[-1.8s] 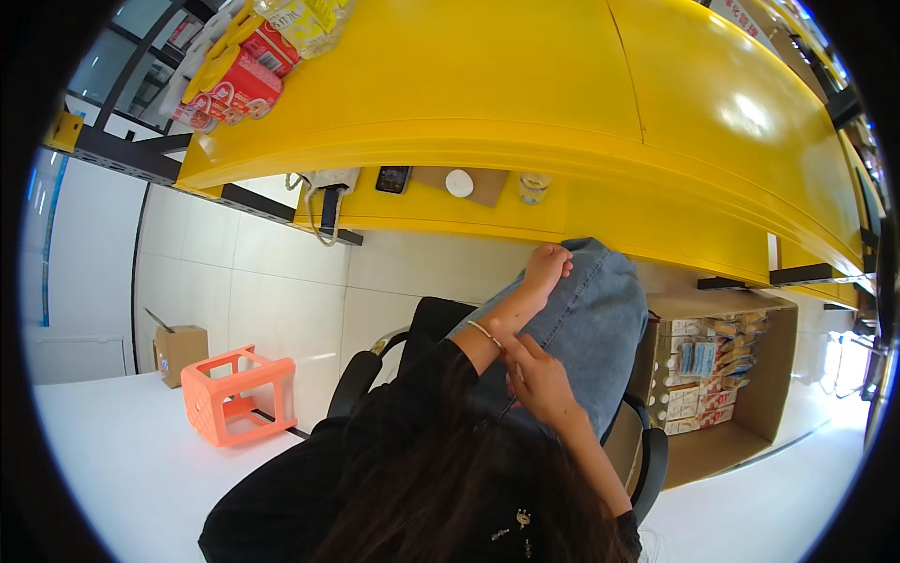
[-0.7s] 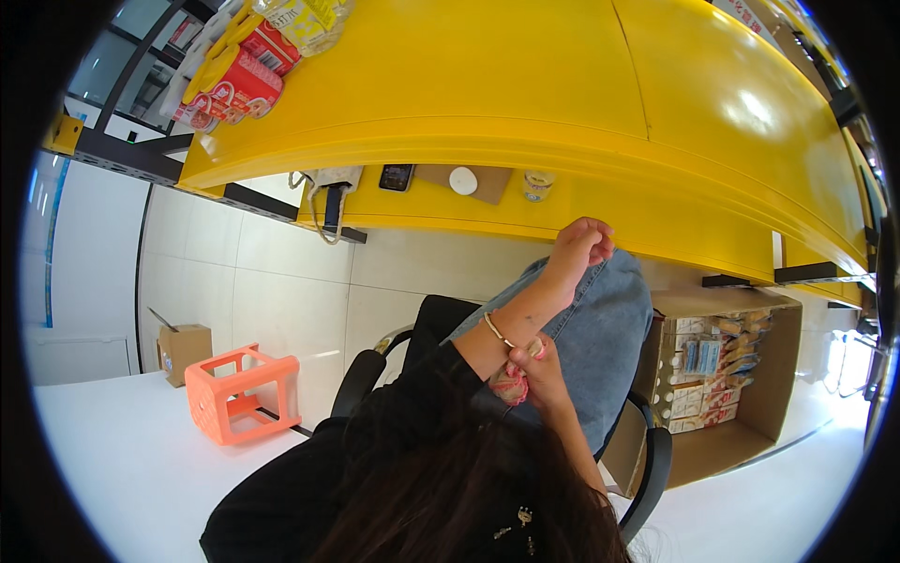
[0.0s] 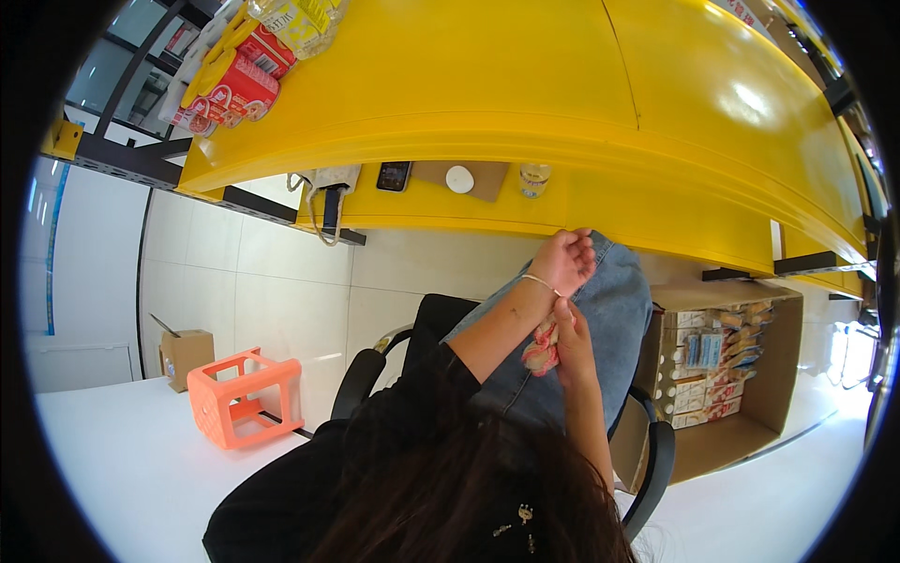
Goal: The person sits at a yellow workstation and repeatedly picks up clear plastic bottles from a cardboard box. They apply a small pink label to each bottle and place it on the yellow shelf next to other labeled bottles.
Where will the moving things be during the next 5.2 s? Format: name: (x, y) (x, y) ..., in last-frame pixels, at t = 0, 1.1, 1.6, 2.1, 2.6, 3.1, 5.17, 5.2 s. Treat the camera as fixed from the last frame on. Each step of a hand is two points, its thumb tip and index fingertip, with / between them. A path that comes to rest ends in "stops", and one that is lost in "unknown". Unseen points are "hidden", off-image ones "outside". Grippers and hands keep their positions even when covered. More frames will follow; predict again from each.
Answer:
left hand: (572, 234)/(583, 230) (503, 251)/(507, 249) (505, 254)/(509, 254) (506, 250)/(512, 249) (509, 250)/(514, 249) (511, 245)/(517, 245) (493, 236)/(497, 234) (492, 234)/(496, 233)
right hand: (561, 298)/(541, 294) (513, 350)/(507, 310) (526, 316)/(515, 281) (530, 319)/(513, 281) (528, 352)/(511, 313) (521, 330)/(513, 287) (504, 332)/(494, 310) (489, 337)/(476, 316)

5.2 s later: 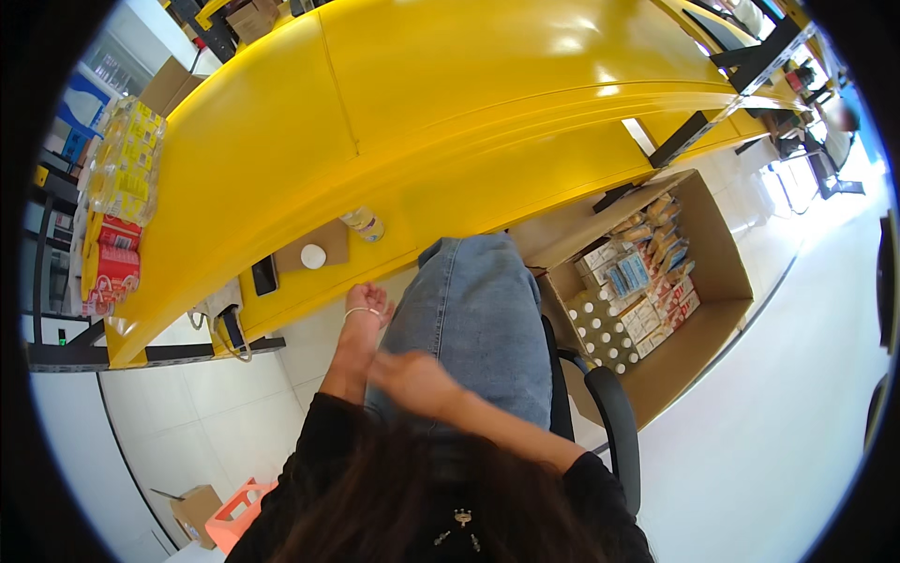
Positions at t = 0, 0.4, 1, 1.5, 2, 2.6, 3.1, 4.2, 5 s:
pink and white cloth: hidden (421, 394) (404, 403) (617, 339) (569, 363) (552, 339) (581, 331) (457, 229) outside
clear bottle with yellow label: hidden hidden hidden hidden hidden hidden hidden (389, 137) (340, 79)
left hand: (367, 287)/(369, 284) (379, 280)/(383, 278) (392, 272)/(397, 269) (459, 292)/(463, 285) (539, 300)/(544, 297) (568, 337)/(566, 326) (570, 327)/(588, 303) (437, 196)/(350, 91) (375, 104)/(319, 59)
right hand: (389, 379)/(368, 367) (394, 372)/(385, 345) (382, 369)/(385, 364) (656, 308)/(635, 300) (570, 344)/(568, 343) (549, 332)/(556, 325) (573, 331)/(577, 319) (412, 96)/(405, 55) outside

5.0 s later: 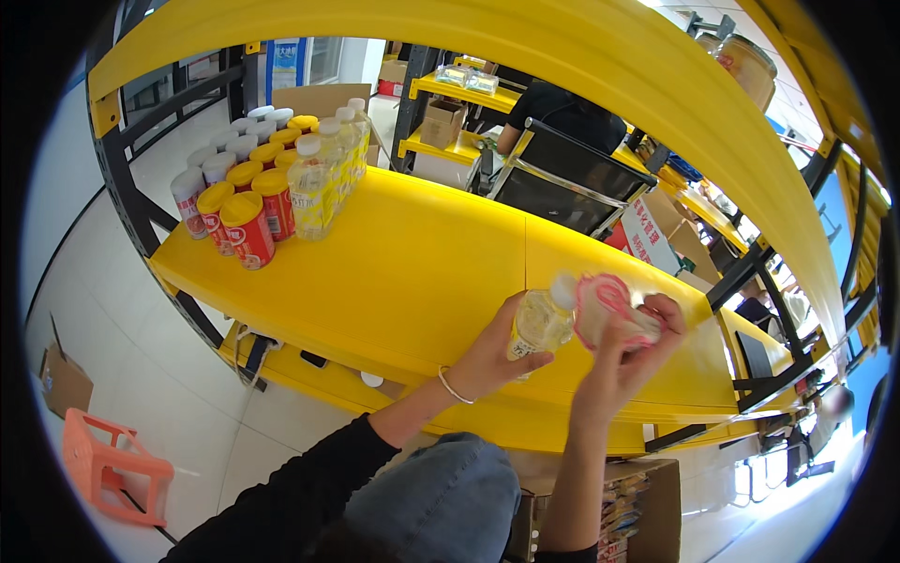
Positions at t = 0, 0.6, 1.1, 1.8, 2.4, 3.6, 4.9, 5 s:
pink and white cloth: (607, 311) (554, 373) (574, 376) (526, 382) (609, 318) hidden (520, 379) (519, 381)
clear bottle with yellow label: (541, 321) (544, 328) (538, 318) (536, 319) (536, 315) (534, 320) (498, 309) (491, 307)
left hand: (553, 358)/(535, 291) (541, 377)/(531, 294) (544, 352)/(518, 299) (546, 352)/(523, 293) (542, 349)/(526, 291) (544, 360)/(537, 303) (525, 334)/(497, 284) (520, 328)/(491, 281)
right hand: (615, 315)/(649, 297) (535, 361)/(552, 334) (568, 381)/(583, 346) (525, 380)/(539, 349) (610, 344)/(629, 294) (541, 364)/(540, 330) (521, 372)/(516, 345) (522, 373)/(514, 347)

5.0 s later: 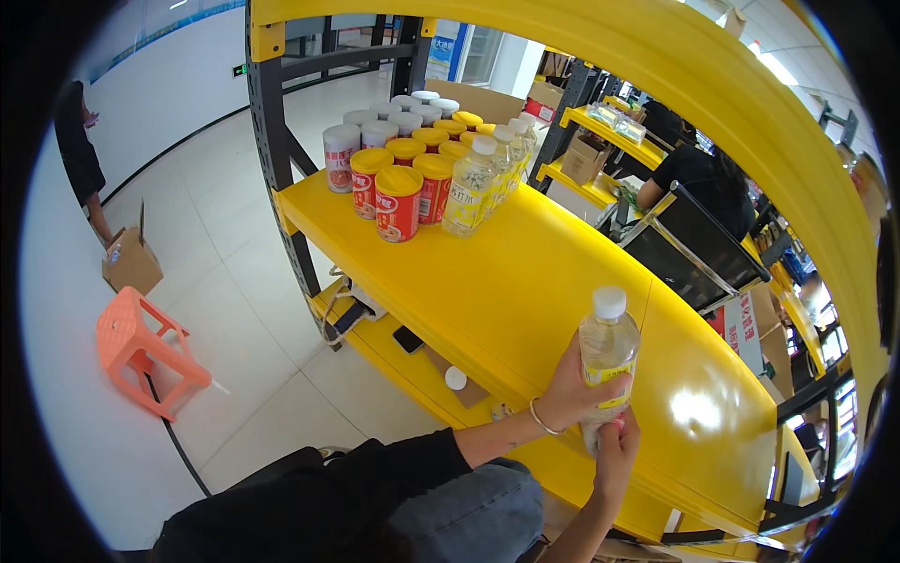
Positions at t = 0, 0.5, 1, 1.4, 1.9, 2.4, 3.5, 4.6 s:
pink and white cloth: (599, 432) (620, 433) (613, 417) (520, 324) (467, 270) (462, 273) (450, 271) (446, 266)
clear bottle with yellow label: (607, 355) (639, 369) (622, 367) (513, 267) (451, 217) (449, 219) (452, 204) (449, 200)
left hand: (626, 383)/(615, 331) (642, 404)/(642, 345) (609, 402)/(606, 340) (493, 304)/(487, 258) (449, 266)/(424, 224) (441, 265)/(421, 227) (446, 267)/(420, 219) (446, 266)/(420, 213)
right hand: (605, 425)/(607, 398) (634, 417)/(640, 401) (590, 410)/(623, 390) (496, 317)/(531, 293) (448, 269)/(477, 245) (446, 272)/(473, 252) (446, 278)/(443, 247) (439, 280)/(441, 245)

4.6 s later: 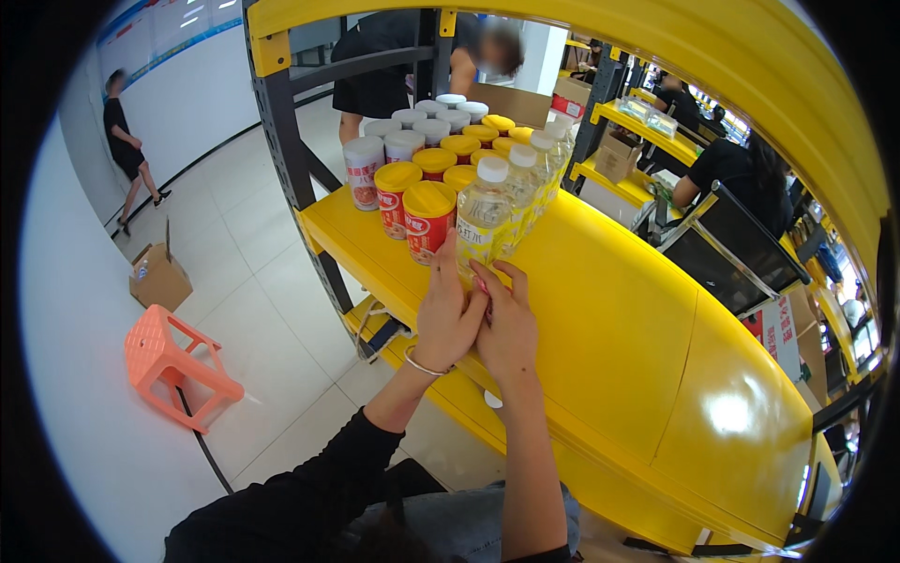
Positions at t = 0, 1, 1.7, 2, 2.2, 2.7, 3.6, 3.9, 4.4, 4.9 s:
pink and white cloth: (484, 289) (483, 291) (505, 287) (499, 279) (497, 280) (495, 281) (686, 512) outside outside outside
left hand: (484, 290)/(453, 233) (480, 289)/(453, 237) (487, 281)/(453, 236) (490, 285)/(458, 238) (492, 285)/(457, 238) (494, 288)/(458, 238) (520, 390)/(520, 353) (594, 525)/(616, 520) outside outside
right hand: (476, 304)/(477, 266) (478, 302)/(477, 270) (490, 287)/(526, 249) (493, 272)/(528, 236) (494, 274)/(520, 236) (491, 282)/(512, 240) (697, 506)/(700, 496) outside outside outside

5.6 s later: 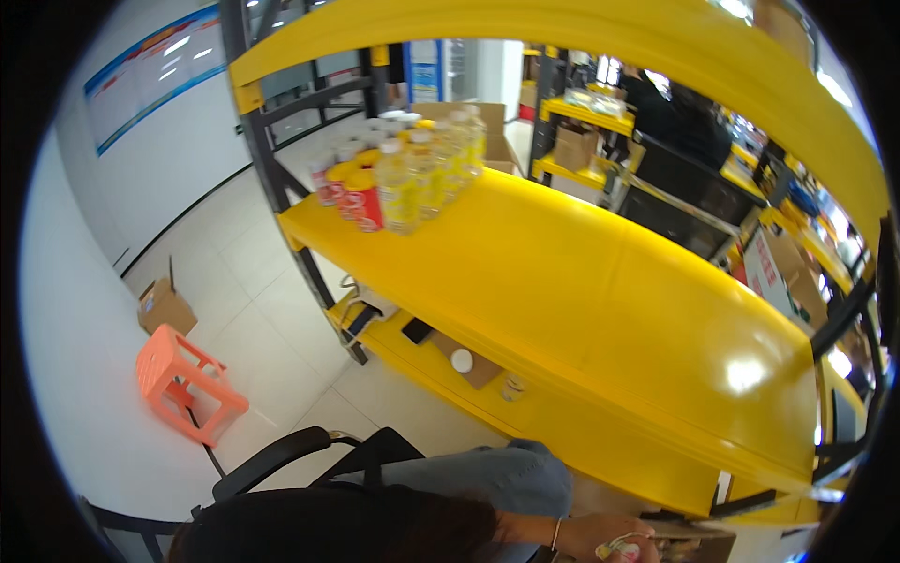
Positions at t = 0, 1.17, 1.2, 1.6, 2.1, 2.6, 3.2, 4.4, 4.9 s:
pink and white cloth: hidden (614, 340) (611, 336) (613, 294) (578, 253) (608, 313) (577, 356) (609, 301) (597, 358)
clear bottle with yellow label: (619, 549) (590, 330) (590, 328) (586, 306) (570, 304) (580, 304) (580, 301) (571, 297) (569, 295)
left hand: (606, 562)/(644, 526) (581, 365)/(586, 301) (581, 363)/(586, 300) (580, 346)/(579, 287) (577, 345)/(574, 283) (569, 350)/(570, 280) (564, 345)/(565, 271) (564, 339)/(564, 268) (570, 336)/(553, 272)
right hand: (617, 551)/(635, 537) (607, 324)/(613, 291) (608, 320)/(614, 289) (609, 272)/(618, 242) (582, 254)/(579, 235) (580, 354)/(590, 313) (561, 392)/(561, 359) (567, 344)/(603, 308) (564, 371)/(584, 334)

